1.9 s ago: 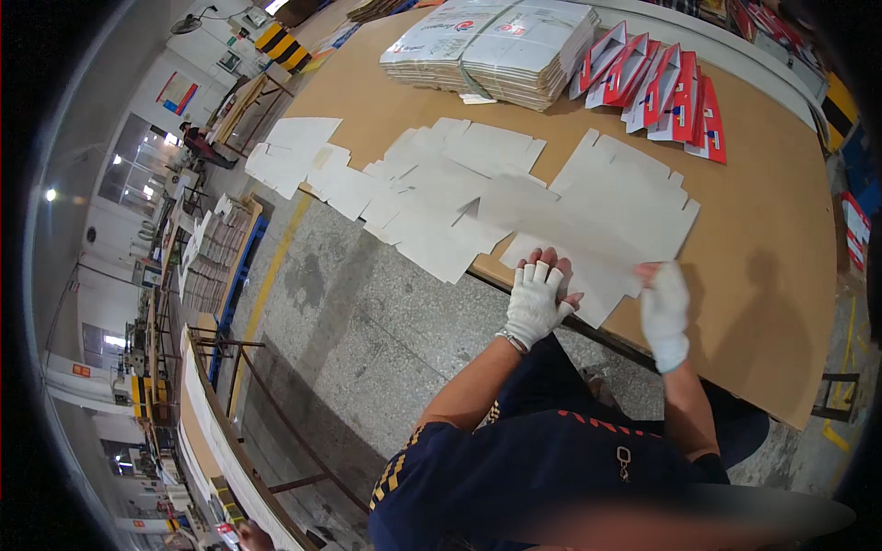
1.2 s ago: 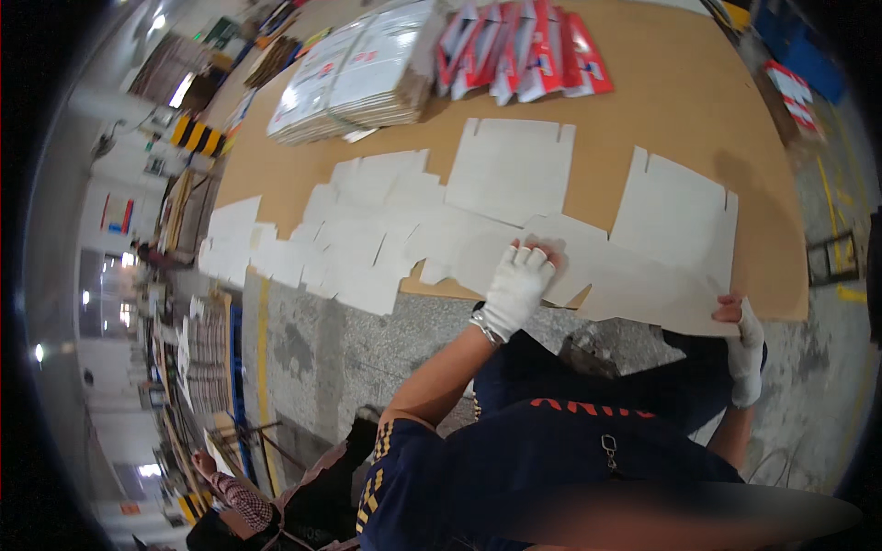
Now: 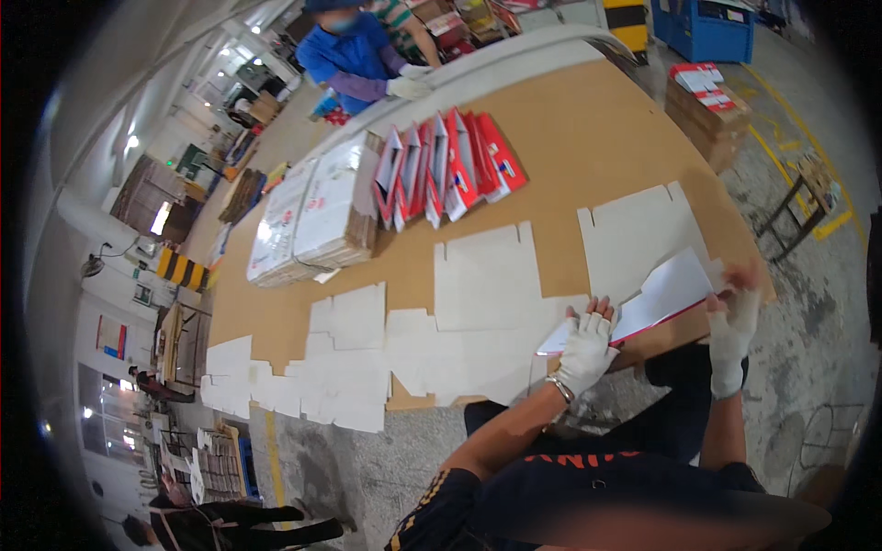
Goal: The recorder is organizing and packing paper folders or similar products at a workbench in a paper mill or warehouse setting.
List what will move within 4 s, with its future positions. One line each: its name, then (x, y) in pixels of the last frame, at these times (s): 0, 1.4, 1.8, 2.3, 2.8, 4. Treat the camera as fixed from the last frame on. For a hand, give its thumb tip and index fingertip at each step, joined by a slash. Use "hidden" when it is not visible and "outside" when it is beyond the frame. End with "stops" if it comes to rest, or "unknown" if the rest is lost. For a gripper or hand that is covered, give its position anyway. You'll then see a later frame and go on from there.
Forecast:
red and white die-cut carton blank: (641, 275) (566, 277) (608, 269) (561, 274) (567, 280) (571, 266)
left hand: (613, 352)/(610, 307) (505, 356)/(501, 347) (503, 325)/(501, 316) (510, 356)/(488, 313) (470, 368)/(463, 346) (524, 335)/(514, 296)
right hand: (707, 298)/(732, 258) (649, 290)/(632, 271) (662, 281)/(654, 258) (566, 342)/(550, 307) (565, 348)/(553, 311) (570, 324)/(547, 310)

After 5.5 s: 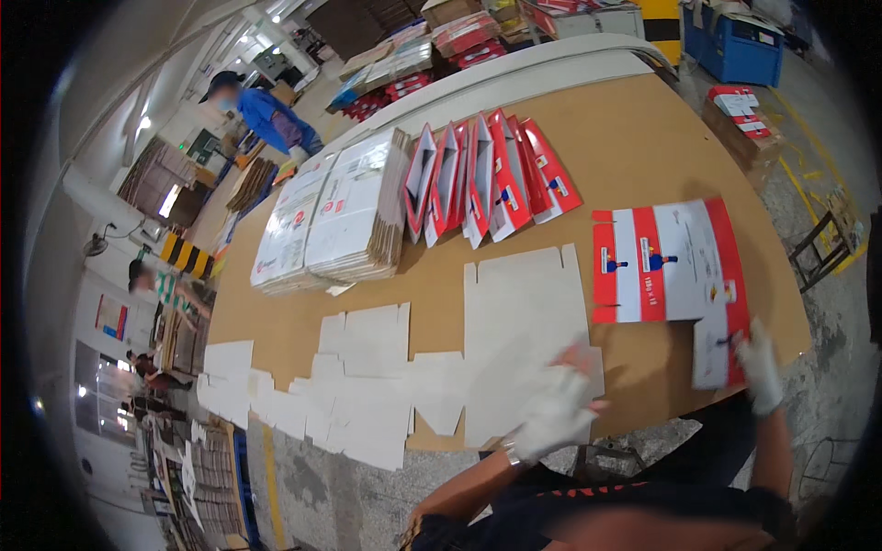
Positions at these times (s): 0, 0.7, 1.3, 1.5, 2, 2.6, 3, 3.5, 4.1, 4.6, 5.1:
red and white die-cut carton blank: (510, 351) (500, 363) (597, 410) (619, 409) (623, 393) (684, 400) (604, 384) (606, 384) (618, 368) (600, 385) (599, 404)
left hand: (596, 411)/(582, 366) (496, 423)/(476, 389) (502, 421)/(510, 394) (528, 438)/(543, 411) (580, 431)/(585, 411) (650, 436)/(669, 397) (641, 445)/(641, 405) (520, 446)/(535, 426) (525, 407)/(529, 395) (531, 446)/(524, 398) (510, 404)/(482, 382)
right hand: (740, 333)/(737, 331) (582, 350)/(569, 316) (680, 438)/(669, 432) (687, 448)/(681, 431) (678, 419)/(717, 366) (661, 423)/(659, 413) (664, 406)/(663, 380) (679, 386)/(670, 363) (698, 375)/(687, 346) (622, 430)/(608, 396) (636, 425)/(623, 393)

